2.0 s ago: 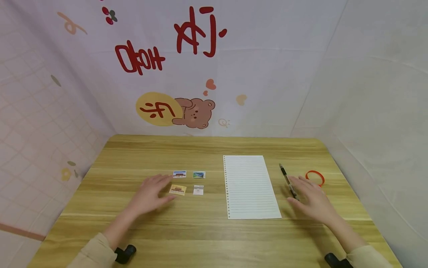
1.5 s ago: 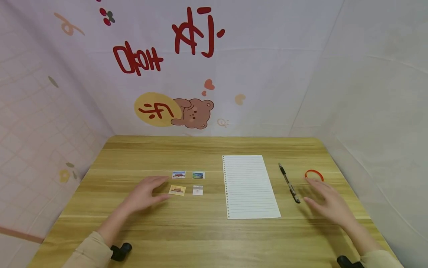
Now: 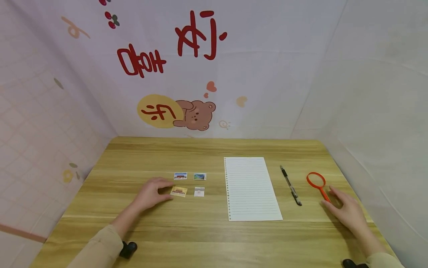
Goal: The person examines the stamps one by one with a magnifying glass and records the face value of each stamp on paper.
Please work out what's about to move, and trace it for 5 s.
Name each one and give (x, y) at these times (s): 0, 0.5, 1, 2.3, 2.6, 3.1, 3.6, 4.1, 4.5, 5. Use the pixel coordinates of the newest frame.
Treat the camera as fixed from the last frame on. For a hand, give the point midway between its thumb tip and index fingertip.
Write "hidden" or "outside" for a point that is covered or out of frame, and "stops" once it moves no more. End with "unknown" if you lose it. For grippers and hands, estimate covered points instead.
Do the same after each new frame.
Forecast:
red magnifying glass: (320, 187) (320, 187) (319, 186) (321, 187) (321, 187) (318, 182) (293, 174) (257, 174) (232, 179) (208, 185)
right hand: (329, 195) (328, 195) (328, 195) (331, 196) (332, 196) (330, 191) (302, 181) (265, 180) (239, 184) (216, 188)

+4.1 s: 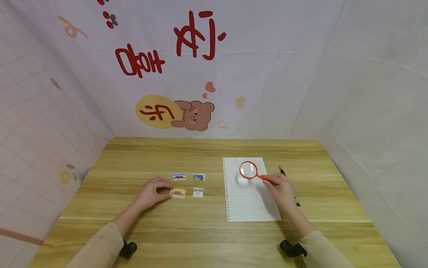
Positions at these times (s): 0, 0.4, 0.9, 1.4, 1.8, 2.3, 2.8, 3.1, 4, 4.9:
red magnifying glass: (256, 175) (231, 180) (206, 186) (196, 188) (192, 191) (188, 192) (187, 194) (185, 193) (188, 193) (201, 190)
right hand: (264, 181) (238, 184) (215, 189) (204, 192) (198, 195) (194, 195) (193, 196) (192, 195) (195, 195) (209, 193)

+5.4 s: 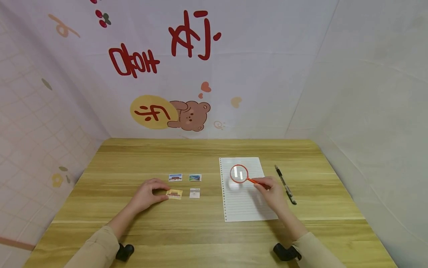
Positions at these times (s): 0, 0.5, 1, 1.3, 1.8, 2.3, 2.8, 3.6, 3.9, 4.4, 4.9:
red magnifying glass: (247, 178) (291, 178) (308, 184) stops
right hand: (254, 184) (299, 185) (318, 192) (320, 193) (319, 193) (318, 194) (318, 189) (285, 178) (281, 176) stops

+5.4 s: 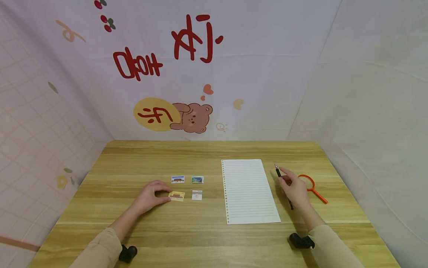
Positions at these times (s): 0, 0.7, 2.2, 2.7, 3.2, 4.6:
black gel pen: (284, 187) (279, 186) (276, 180) (269, 178) (264, 176) (255, 171)
left hand: (171, 197) (171, 196) (173, 192) (204, 198) (226, 207) (230, 213)
right hand: (281, 175) (278, 174) (261, 175) (254, 175) (249, 174) (240, 173)

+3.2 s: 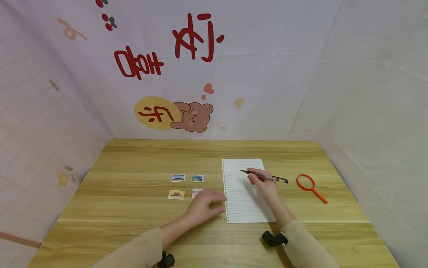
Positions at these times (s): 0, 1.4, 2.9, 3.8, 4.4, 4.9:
black gel pen: (264, 176) (255, 171) (248, 174) stops
right hand: (249, 174) (241, 172) (235, 175) stops

